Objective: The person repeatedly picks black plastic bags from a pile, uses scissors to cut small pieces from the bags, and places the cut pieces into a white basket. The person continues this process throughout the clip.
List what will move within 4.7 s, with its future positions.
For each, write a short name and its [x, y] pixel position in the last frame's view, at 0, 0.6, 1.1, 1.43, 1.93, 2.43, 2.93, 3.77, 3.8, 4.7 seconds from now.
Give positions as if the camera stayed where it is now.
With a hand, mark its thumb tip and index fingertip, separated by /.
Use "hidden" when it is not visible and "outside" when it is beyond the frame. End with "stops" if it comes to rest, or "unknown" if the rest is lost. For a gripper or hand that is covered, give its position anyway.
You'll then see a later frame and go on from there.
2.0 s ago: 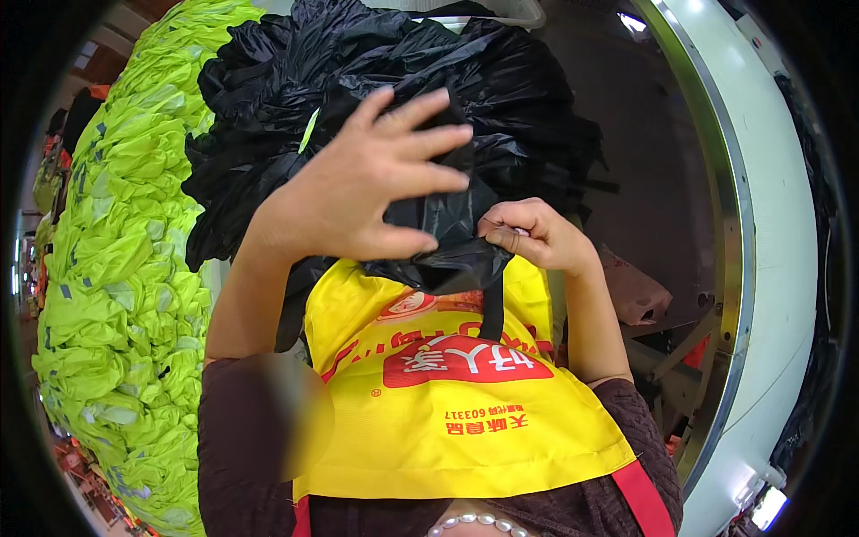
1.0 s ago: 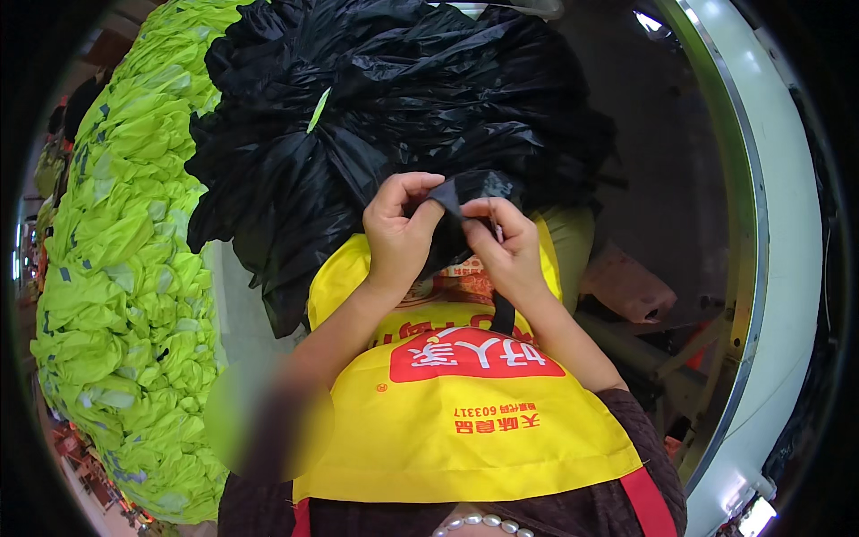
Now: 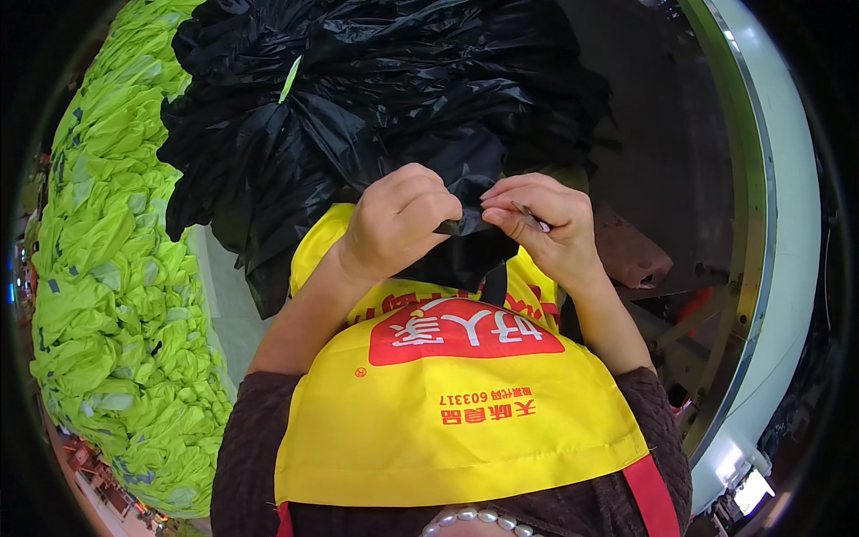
small metal thread snips: [532, 217] [531, 173] [493, 206] [480, 222] [567, 167] [497, 211] [506, 179] [583, 112] [585, 112] [568, 146]
black plastic-like fabric bag: [467, 235] [446, 243] [443, 250] [449, 254] [467, 246] [467, 250] [475, 247] [180, 236] [185, 233] [261, 215]
left hand: [449, 216]/[451, 211] [420, 176]/[433, 194] [430, 175]/[444, 198] [445, 191]/[449, 214] [456, 191]/[468, 205] [460, 187]/[473, 203] [462, 190]/[476, 204] [133, 330]/[137, 322] [139, 342]/[142, 337] [449, 264]/[443, 259]
right hand: [490, 219]/[495, 206] [511, 195]/[505, 191] [466, 219]/[464, 190] [477, 215]/[474, 200] [541, 188]/[533, 173] [503, 229]/[504, 201] [515, 198]/[511, 186] [564, 106]/[565, 107] [575, 106]/[577, 108] [557, 139]/[564, 136]

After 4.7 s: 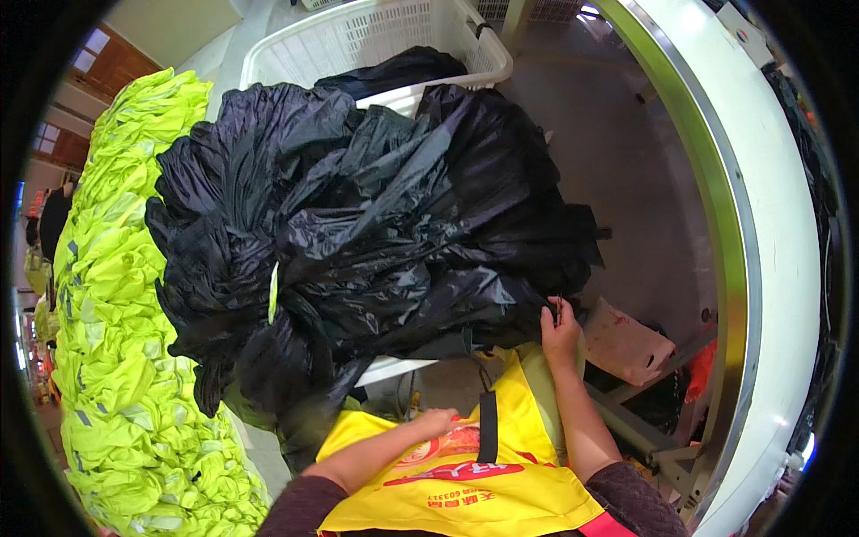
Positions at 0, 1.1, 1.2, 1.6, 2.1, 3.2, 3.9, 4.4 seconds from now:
small metal thread snips: [556, 311] [576, 295] [583, 301] [578, 305] [573, 261] [515, 398] [554, 362] [517, 438]
black plastic-like fabric bag: hidden hidden hidden [403, 226] [400, 374] [452, 420] [468, 407] [458, 468]
left hand: [460, 425]/[454, 417] [399, 356]/[398, 351] [382, 318]/[380, 310] [395, 220]/[400, 199] [328, 389]/[327, 386] [484, 384]/[460, 353] [468, 462]/[464, 449] [438, 439]/[448, 427]
right hand: [544, 308]/[551, 297] [570, 291]/[570, 278] [576, 296]/[571, 288] [572, 295]/[564, 297] [563, 258]/[557, 252] [485, 431]/[501, 413] [534, 365]/[525, 364] [493, 471]/[484, 452]

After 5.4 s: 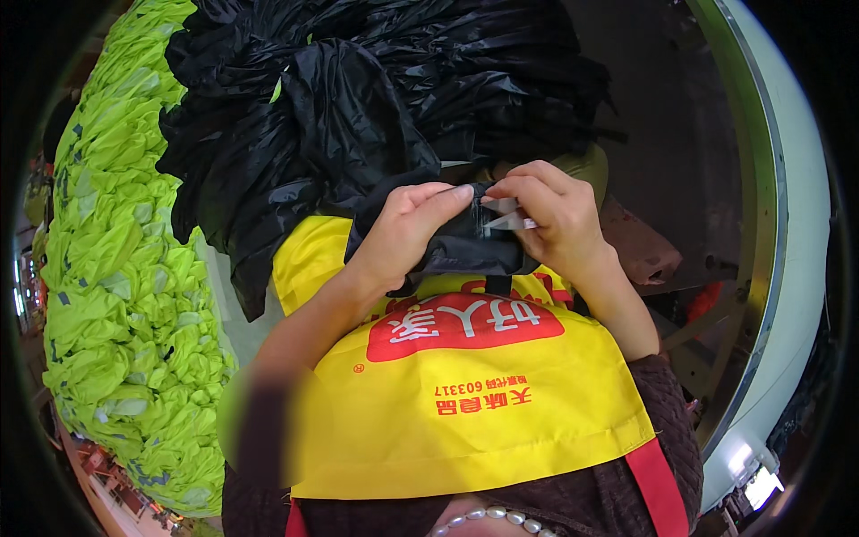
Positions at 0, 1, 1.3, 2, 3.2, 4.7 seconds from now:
small metal thread snips: [507, 215] [515, 210] [506, 213] [508, 128] [578, 114] [522, 127]
black plastic-like fabric bag: [450, 235] [473, 249] [475, 252] [278, 198] hidden hidden
black fabric bag with orange snap: hidden hidden hidden hidden [464, 90] [437, 211]
left hand: [466, 197]/[480, 203] [466, 201]/[485, 208] [467, 207]/[487, 214] [179, 220]/[185, 203] [317, 183]/[311, 177] [351, 287]/[369, 233]
right hand: [503, 207]/[503, 194] [529, 225]/[518, 185] [519, 227]/[510, 196] [491, 144]/[486, 144] [553, 99]/[552, 112] [506, 146]/[504, 153]

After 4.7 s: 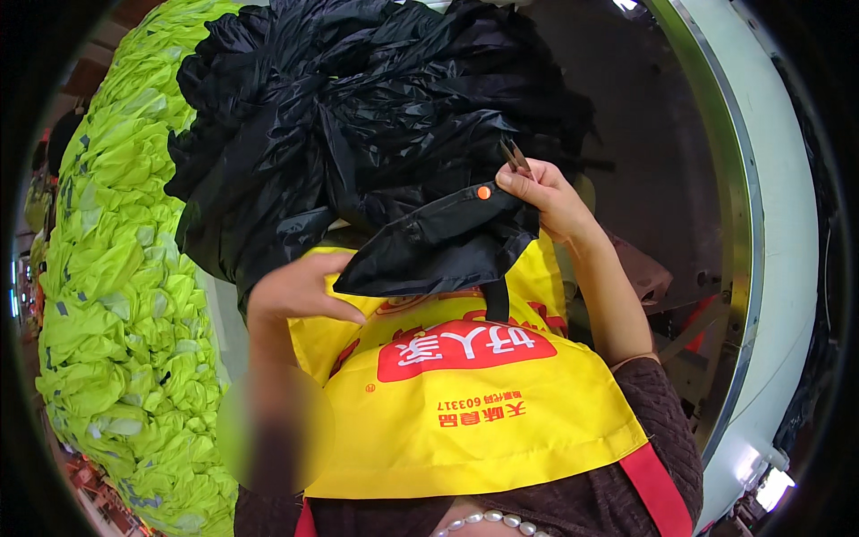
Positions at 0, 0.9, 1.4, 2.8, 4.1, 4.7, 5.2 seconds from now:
small metal thread snips: [517, 161] [528, 249] [550, 195] [595, 193] [575, 53] [453, 37] [429, 98]
black fabric bag with orange snap: [440, 242] [453, 238] [461, 254] [479, 240] [471, 150] [553, 159] [550, 204]
left hand: [360, 314]/[376, 264] [389, 248]/[394, 245] [406, 244]/[407, 239] [379, 212]/[390, 212] [386, 74]/[415, 81] [535, 143]/[535, 98] [612, 251]/[599, 171]
right hand: [503, 179]/[501, 187] [516, 227]/[520, 221] [524, 224]/[520, 212] [597, 181]/[571, 201] [561, 62]/[546, 66] [445, 48]/[444, 71] [463, 117]/[495, 173]

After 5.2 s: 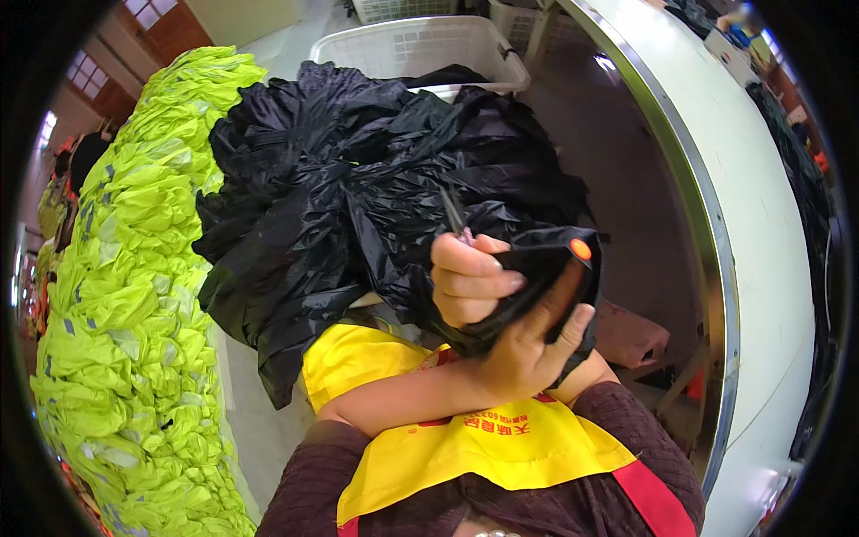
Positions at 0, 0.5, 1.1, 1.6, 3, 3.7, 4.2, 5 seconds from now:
small metal thread snips: [456, 219] [471, 200] [533, 238] [511, 319] [485, 253] [491, 316] [570, 232] hidden
black fabric bag with orange snap: [537, 289] [543, 299] [478, 332] [448, 323] [434, 313] [443, 334] [463, 347] [450, 314]
left hand: [585, 317]/[573, 260] [542, 316]/[539, 263] [424, 324]/[442, 302] [400, 308]/[395, 306] [366, 317]/[385, 301] [402, 322]/[406, 313] [433, 354]/[435, 351] [403, 308]/[403, 300]
right hand: [478, 233]/[499, 270] [465, 217]/[464, 246] [499, 272]/[489, 231] [490, 283]/[494, 280] [474, 281]/[475, 279] [478, 338]/[477, 335] [553, 225]/[567, 221] [522, 256]/[521, 235]

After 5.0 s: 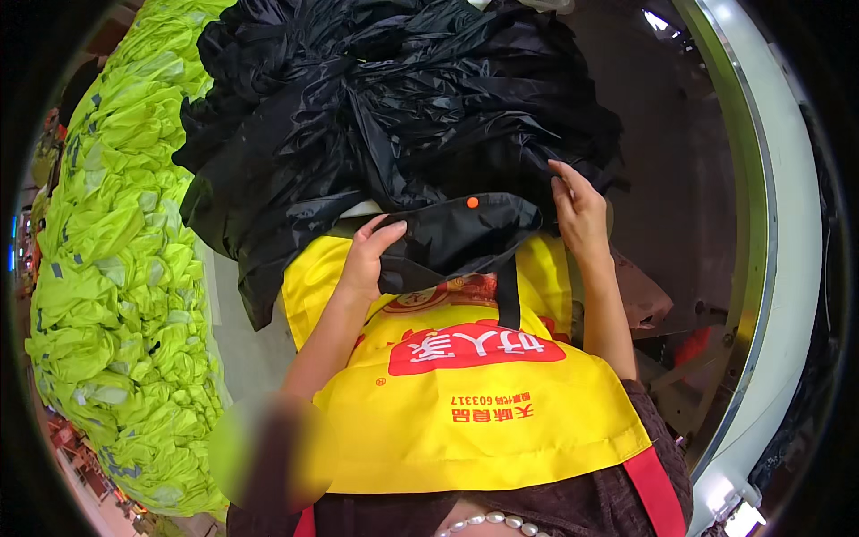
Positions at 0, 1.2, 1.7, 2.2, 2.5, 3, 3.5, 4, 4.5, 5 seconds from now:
small metal thread snips: hidden [688, 224] [656, 176] [651, 171] [649, 170] [644, 169] [552, 196] [544, 282] [555, 281] [547, 222]
black fabric bag with orange snap: [456, 239] [565, 331] [538, 295] [546, 287] [560, 297] [596, 323] [437, 244] [444, 261] [454, 266] [462, 285]
left hand: [402, 227]/[403, 217] [649, 433]/[667, 405] [637, 400]/[651, 369] [627, 394]/[638, 364] [623, 386]/[633, 356] [574, 336]/[581, 313] [378, 214]/[367, 204] [375, 243]/[381, 247] [379, 255]/[381, 253] [412, 273]/[426, 270]
right hand: [548, 186]/[550, 162] [705, 213]/[700, 248] [680, 193]/[680, 225] [672, 191]/[674, 229] [670, 187]/[674, 231] [666, 185]/[644, 220] [501, 224]/[509, 207] [513, 242]/[510, 237] [520, 256]/[526, 237] [515, 236]/[518, 230]

